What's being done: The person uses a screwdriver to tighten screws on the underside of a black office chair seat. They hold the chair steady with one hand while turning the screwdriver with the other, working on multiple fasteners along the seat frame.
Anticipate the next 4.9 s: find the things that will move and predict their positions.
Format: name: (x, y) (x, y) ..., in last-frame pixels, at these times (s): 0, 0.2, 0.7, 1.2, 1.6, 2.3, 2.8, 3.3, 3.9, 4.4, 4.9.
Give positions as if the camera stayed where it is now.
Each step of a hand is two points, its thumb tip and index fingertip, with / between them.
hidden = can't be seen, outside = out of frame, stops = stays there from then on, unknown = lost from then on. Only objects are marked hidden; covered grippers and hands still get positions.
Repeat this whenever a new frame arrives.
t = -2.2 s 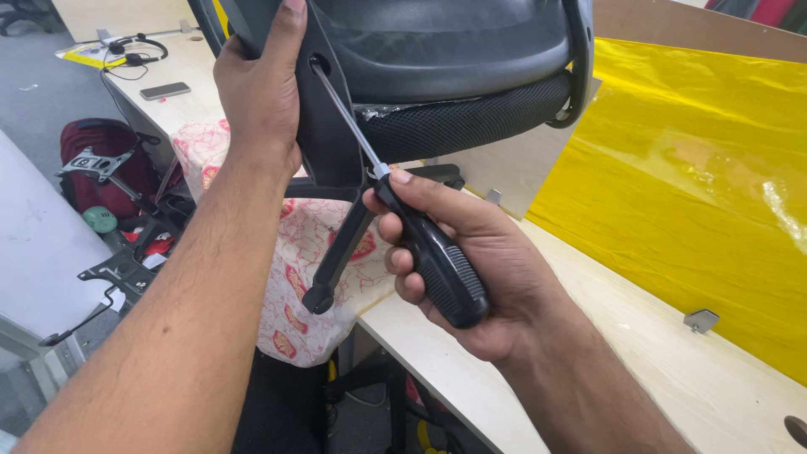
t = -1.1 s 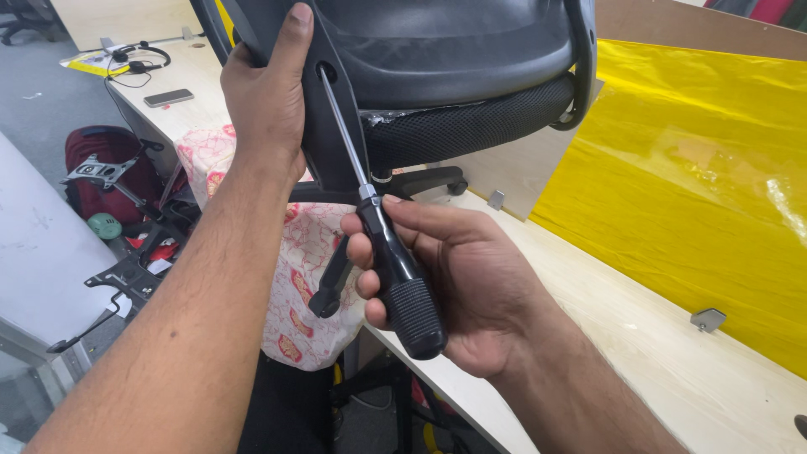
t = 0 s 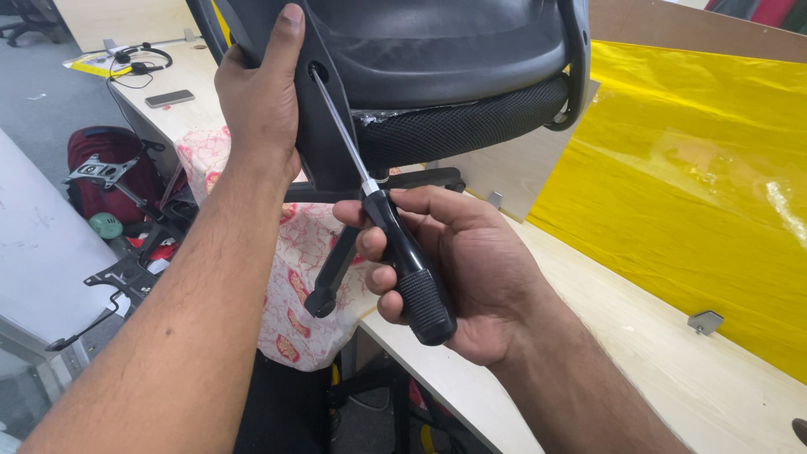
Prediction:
black-handled screwdriver: (385, 219) (393, 219) (392, 221) (393, 221) (385, 220) (396, 210) (398, 215) (403, 206) (400, 215) (403, 213) (416, 209)
right hand: (406, 188)/(351, 216) (397, 178)/(365, 204) (409, 195)/(356, 215) (403, 191)/(369, 224) (410, 206)/(358, 213) (418, 186)/(367, 204) (405, 175)/(377, 219) (421, 170)/(383, 202) (404, 166)/(377, 215) (377, 214)/(399, 228) (432, 169)/(373, 198)

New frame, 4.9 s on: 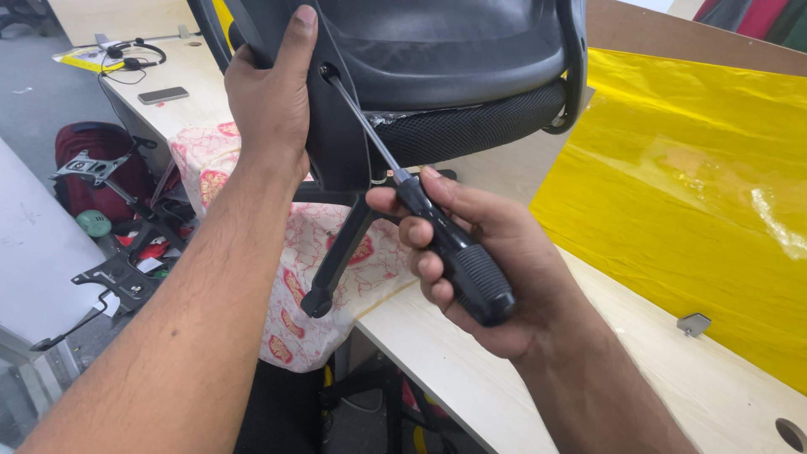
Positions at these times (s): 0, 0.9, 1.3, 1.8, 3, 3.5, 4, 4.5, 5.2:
black-handled screwdriver: (422, 208) (423, 207) (419, 205) (398, 206) (420, 189) (419, 207) (403, 207) (381, 216) (407, 213)
left hand: (306, 23)/(300, 38) (307, 22)/(300, 36) (305, 19)/(297, 39) (302, 20)/(298, 31) (304, 22)/(303, 45) (306, 22)/(300, 41) (304, 25)/(301, 43) (301, 22)/(297, 42) (289, 9)/(296, 36)
right hand: (439, 169)/(380, 197) (442, 179)/(375, 195) (437, 173)/(384, 190) (390, 206)/(371, 223) (437, 173)/(393, 175) (421, 163)/(389, 187) (405, 172)/(347, 177) (380, 167)/(366, 194) (413, 178)/(378, 190)

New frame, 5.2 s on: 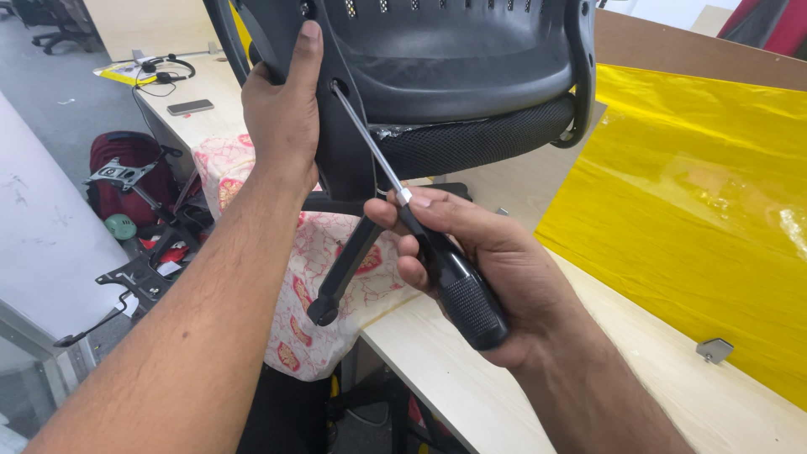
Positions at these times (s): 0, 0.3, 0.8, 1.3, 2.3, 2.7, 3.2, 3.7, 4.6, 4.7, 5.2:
black-handled screwdriver: (417, 226) (414, 186) (413, 138) (408, 123) (408, 123) (406, 125) (412, 129) (417, 136) (410, 142) (414, 139) (416, 126)
left hand: (312, 32)/(317, 55) (305, 22)/(313, 44) (279, 4)/(304, 16) (278, 4)/(299, 14) (285, 4)/(306, 15) (284, 3)/(305, 19) (282, 5)/(300, 16) (278, 5)/(298, 18) (282, 7)/(302, 19) stops
right hand: (424, 192)/(390, 203) (427, 177)/(397, 173) (426, 140)/(398, 138) (441, 114)/(407, 130) (422, 120)/(396, 116) (408, 140)/(395, 107) (407, 163)/(417, 120) (442, 137)/(423, 130) (432, 146)/(421, 148) (435, 143)/(418, 138) (446, 126)/(421, 126)

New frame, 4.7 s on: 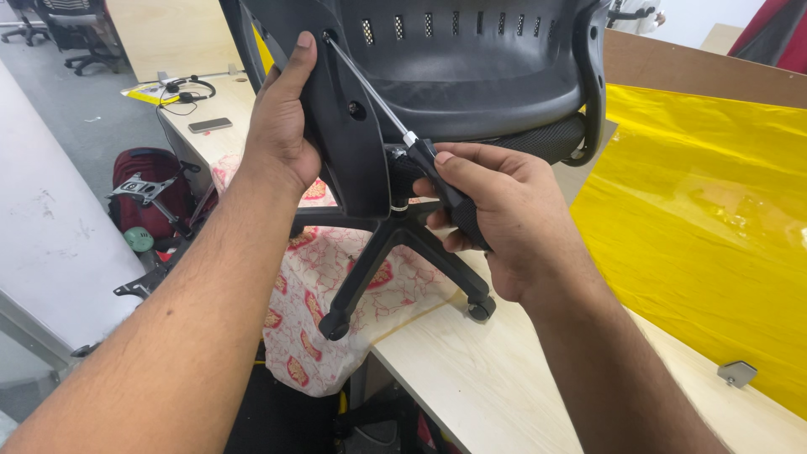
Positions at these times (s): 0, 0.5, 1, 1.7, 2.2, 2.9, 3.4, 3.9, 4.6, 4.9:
black-handled screwdriver: (422, 155) (425, 143) (426, 130) (429, 118) (431, 128) (426, 125) (427, 133) (420, 114) (414, 143) (410, 130)
right hand: (442, 159)/(426, 154) (453, 143)/(430, 143) (456, 126)/(436, 124) (433, 123)/(425, 95) (437, 151)/(433, 101) (452, 138)/(444, 125) (445, 127)/(430, 121) (424, 118)/(424, 97) (439, 135)/(400, 151) (433, 118)/(389, 135)

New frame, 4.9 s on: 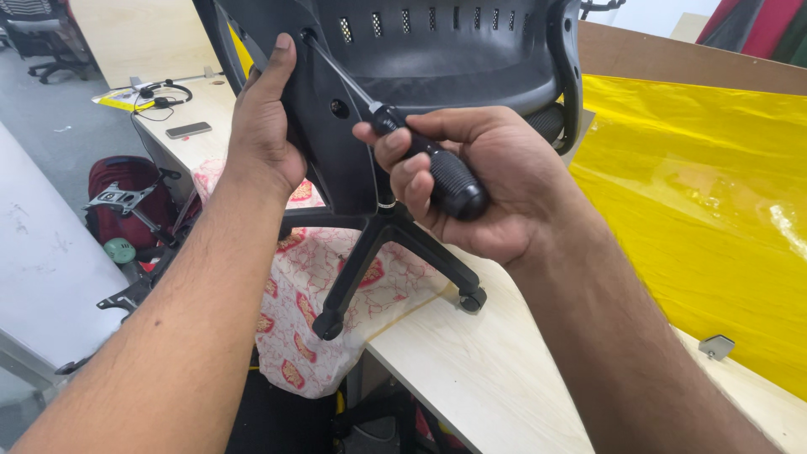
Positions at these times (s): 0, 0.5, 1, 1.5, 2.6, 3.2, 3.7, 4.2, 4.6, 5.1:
black-handled screwdriver: (392, 126) (391, 140) (394, 125) (386, 136) (375, 174) (407, 165) (403, 142) (404, 127) (385, 142) (390, 140)
right hand: (416, 113)/(372, 131) (410, 122)/(377, 149) (419, 128)/(366, 125) (399, 113)/(388, 143) (403, 197)/(370, 172) (436, 164)/(407, 161) (427, 133)/(413, 153) (421, 118)/(400, 119) (378, 163)/(391, 142) (412, 124)/(369, 152)

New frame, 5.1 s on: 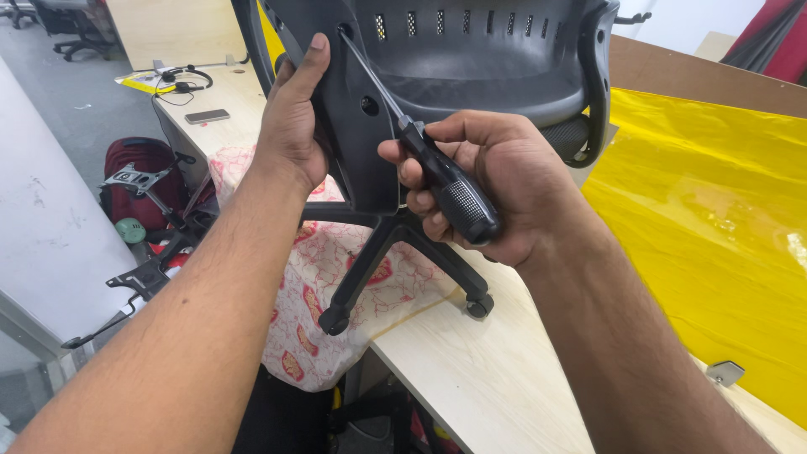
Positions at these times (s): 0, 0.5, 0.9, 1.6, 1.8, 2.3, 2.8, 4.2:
black-handled screwdriver: (416, 140) (417, 140) (417, 141) (410, 140) (411, 130) (411, 137) (413, 134) (396, 122)
right hand: (440, 125)/(394, 150) (424, 113)/(406, 150) (445, 130)/(405, 149) (421, 115)/(406, 148) (435, 103)/(400, 128) (433, 119)/(394, 134) (434, 114)/(399, 132) (410, 101)/(372, 118)

